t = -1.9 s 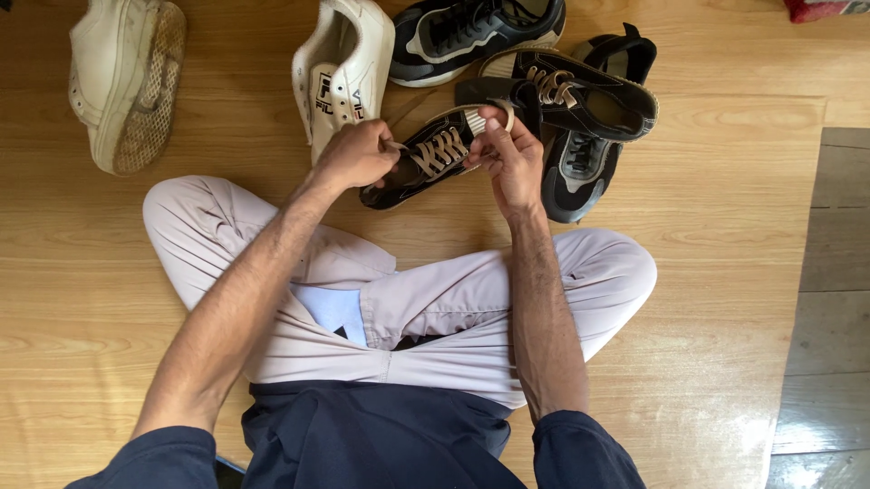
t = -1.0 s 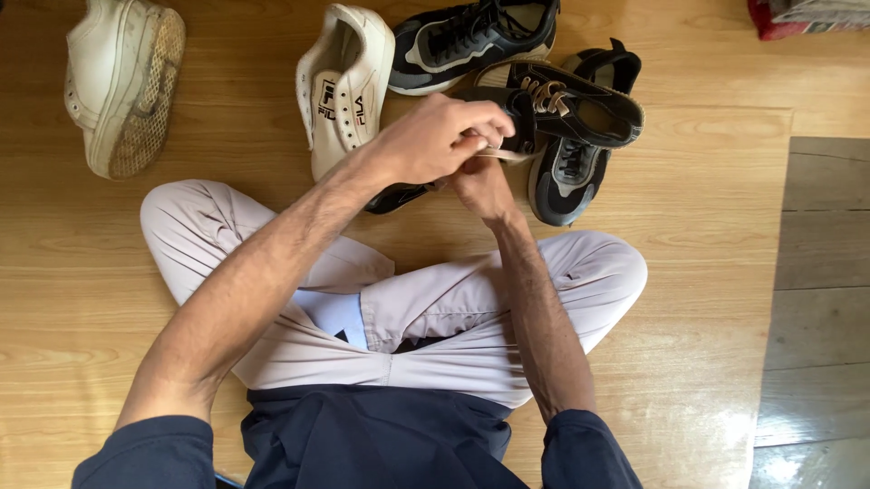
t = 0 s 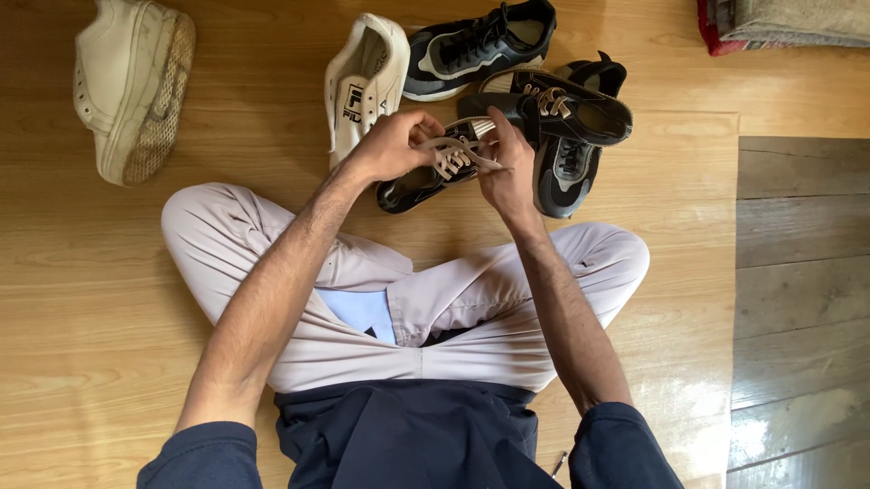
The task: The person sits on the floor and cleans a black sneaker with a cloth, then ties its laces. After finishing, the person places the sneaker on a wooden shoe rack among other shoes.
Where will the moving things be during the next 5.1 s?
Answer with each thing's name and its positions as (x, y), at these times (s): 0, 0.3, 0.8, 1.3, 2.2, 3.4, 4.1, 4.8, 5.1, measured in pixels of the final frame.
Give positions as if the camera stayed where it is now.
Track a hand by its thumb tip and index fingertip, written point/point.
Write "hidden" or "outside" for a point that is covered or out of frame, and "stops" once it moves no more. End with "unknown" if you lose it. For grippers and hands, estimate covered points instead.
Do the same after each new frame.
left hand: (439, 156)/(443, 134) (455, 128)/(463, 121) (511, 110)/(519, 105) (505, 116)/(511, 111) (454, 155)/(462, 126) (454, 152)/(444, 154) (467, 133)/(465, 131) (420, 135)/(416, 112) (391, 97)/(382, 79)
right hand: (485, 144)/(486, 115) (466, 165)/(454, 167) (459, 155)/(459, 150) (490, 141)/(481, 141) (472, 154)/(470, 139) (469, 151)/(462, 140) (461, 154)/(461, 142) (495, 162)/(498, 143) (500, 197)/(493, 180)

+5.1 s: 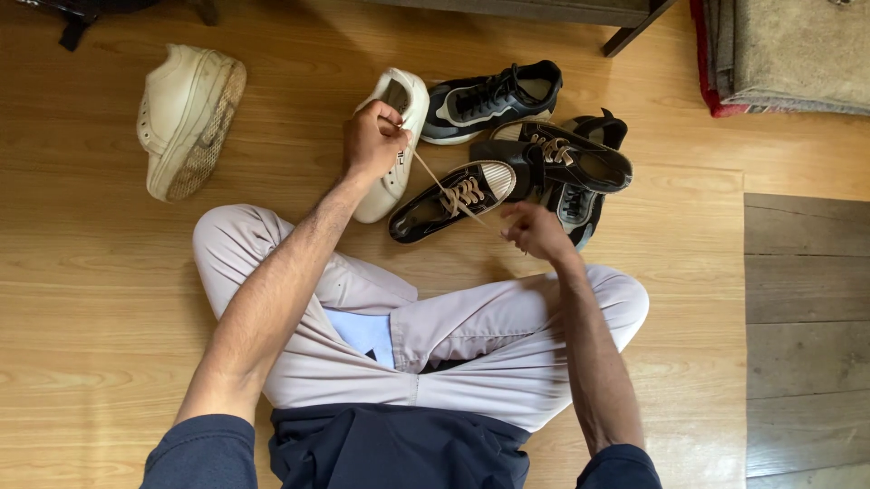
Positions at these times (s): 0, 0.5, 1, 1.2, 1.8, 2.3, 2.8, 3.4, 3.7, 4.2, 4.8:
left hand: (407, 138)/(400, 123) (432, 169)/(453, 158) (428, 184)/(433, 184) (429, 182)/(427, 182) (429, 203)/(421, 204) (443, 194)/(435, 199) (449, 183)/(442, 194) (447, 180)/(437, 202) (456, 166)/(442, 189) (439, 173)/(432, 192) (442, 162)/(432, 188)
right hand: (504, 234)/(498, 218) (459, 226)/(461, 209) (455, 216)/(458, 200) (460, 221)/(460, 214) (454, 220)/(463, 216) (474, 206)/(474, 196) (479, 201)/(481, 179) (482, 205)/(476, 185) (465, 217)/(470, 205) (471, 207)/(474, 203) (537, 186)/(535, 159)

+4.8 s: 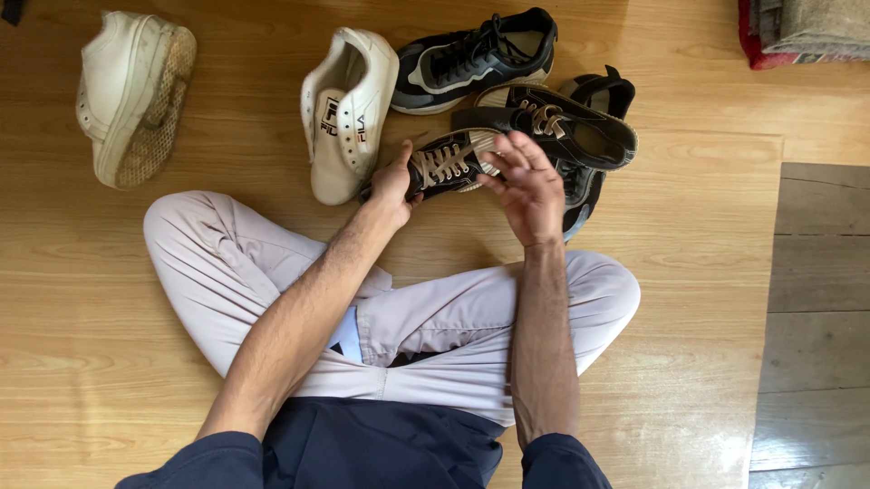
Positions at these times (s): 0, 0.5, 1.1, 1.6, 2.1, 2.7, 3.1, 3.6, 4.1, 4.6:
left hand: (412, 139)/(407, 166) (428, 182)/(422, 169) (418, 190)/(410, 162) (423, 191)/(421, 169) (408, 199)/(407, 160) (393, 215)/(409, 162) (407, 216)/(420, 173) (404, 217)/(417, 171) (417, 193)/(413, 181) (417, 172)/(409, 164)
right hand: (513, 169)/(512, 137) (450, 186)/(447, 173) (435, 195)/(437, 193) (430, 194)/(435, 193) (441, 202)/(441, 186) (421, 213)/(411, 206) (409, 217)/(402, 216) (397, 233)/(392, 235) (396, 238)/(385, 237) (392, 209)/(382, 209)

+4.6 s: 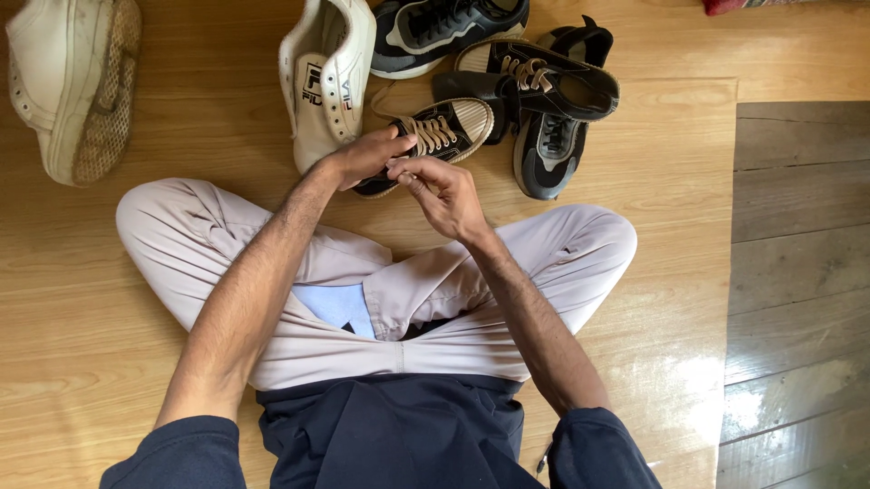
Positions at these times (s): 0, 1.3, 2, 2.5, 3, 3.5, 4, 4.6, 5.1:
black canvas sneaker with beige laces: (426, 141) (421, 147) (420, 148) (423, 155) stops
left hand: (409, 139)/(394, 133) (432, 164)/(421, 150) (434, 173)/(433, 157) (408, 142)/(409, 153) (428, 163)/(424, 164) (424, 168)/(426, 165) (420, 162)/(424, 167) (419, 164)/(425, 174) (423, 163)/(427, 174)
right hand: (400, 175)/(390, 176) (400, 121)/(394, 118) (392, 138)/(392, 139) (432, 55)/(422, 64) (432, 136)/(408, 127) (418, 153)/(419, 158) (416, 154)/(418, 147) (423, 156)/(423, 147) (423, 157)/(415, 152)

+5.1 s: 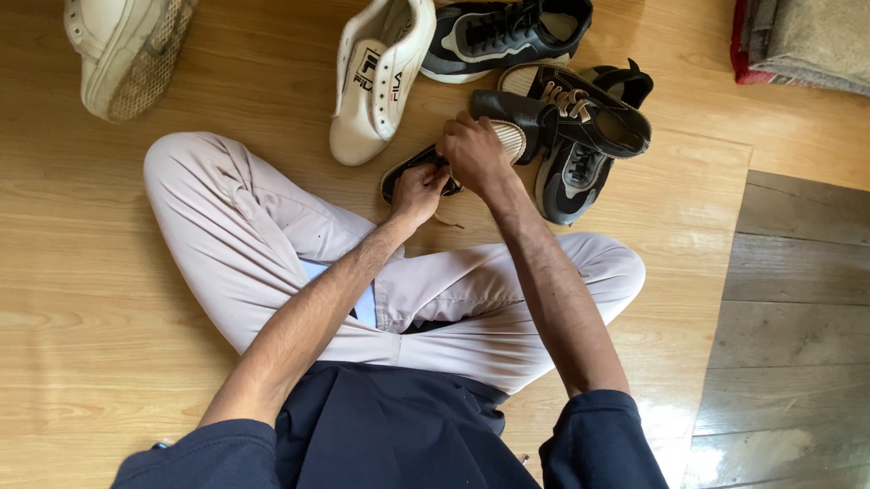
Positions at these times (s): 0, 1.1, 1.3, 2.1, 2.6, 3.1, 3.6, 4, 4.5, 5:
left hand: (448, 166)/(449, 177) (444, 170)/(448, 172) (441, 166)/(447, 170) (441, 173)/(447, 173) (449, 176)/(448, 168) (441, 166)/(437, 161) (434, 162)/(435, 163) (386, 167)/(378, 174) (362, 166)/(352, 173) (425, 175)/(428, 170)
right hand: (451, 159)/(444, 153) (452, 145)/(446, 150) (451, 145)/(449, 149) (447, 155)/(443, 160) (448, 165)/(441, 154) (453, 158)/(445, 145) (450, 154)/(451, 149) (450, 151)/(449, 149) (452, 144)/(448, 140) (476, 142)/(472, 143)

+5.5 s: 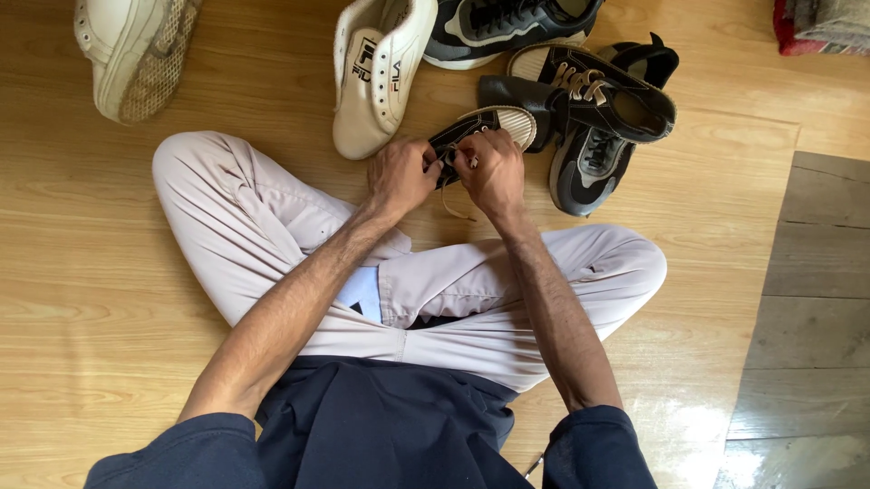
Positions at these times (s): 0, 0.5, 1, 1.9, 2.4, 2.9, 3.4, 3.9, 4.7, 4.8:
black canvas sneaker with beige laces: (461, 149) (463, 146) (464, 148) (464, 151) (464, 152) (475, 123) (469, 106) (481, 105) (457, 120) (459, 117)
left hand: (436, 161)/(433, 158) (435, 163)/(427, 163) (429, 165)/(426, 162) (441, 181)/(431, 180) (450, 158)/(436, 149) (418, 110)/(414, 113) (428, 148)/(425, 129) (427, 115)/(430, 68) (417, 128)/(422, 123) (417, 128)/(422, 126)
right hand: (460, 151)/(463, 149) (458, 146)/(462, 147) (457, 161)/(463, 160) (494, 145)/(498, 124) (511, 148)/(530, 119) (534, 112)/(539, 97) (551, 112)/(557, 98) (555, 114)/(558, 103) (536, 118)/(538, 110) (538, 118)/(539, 111)

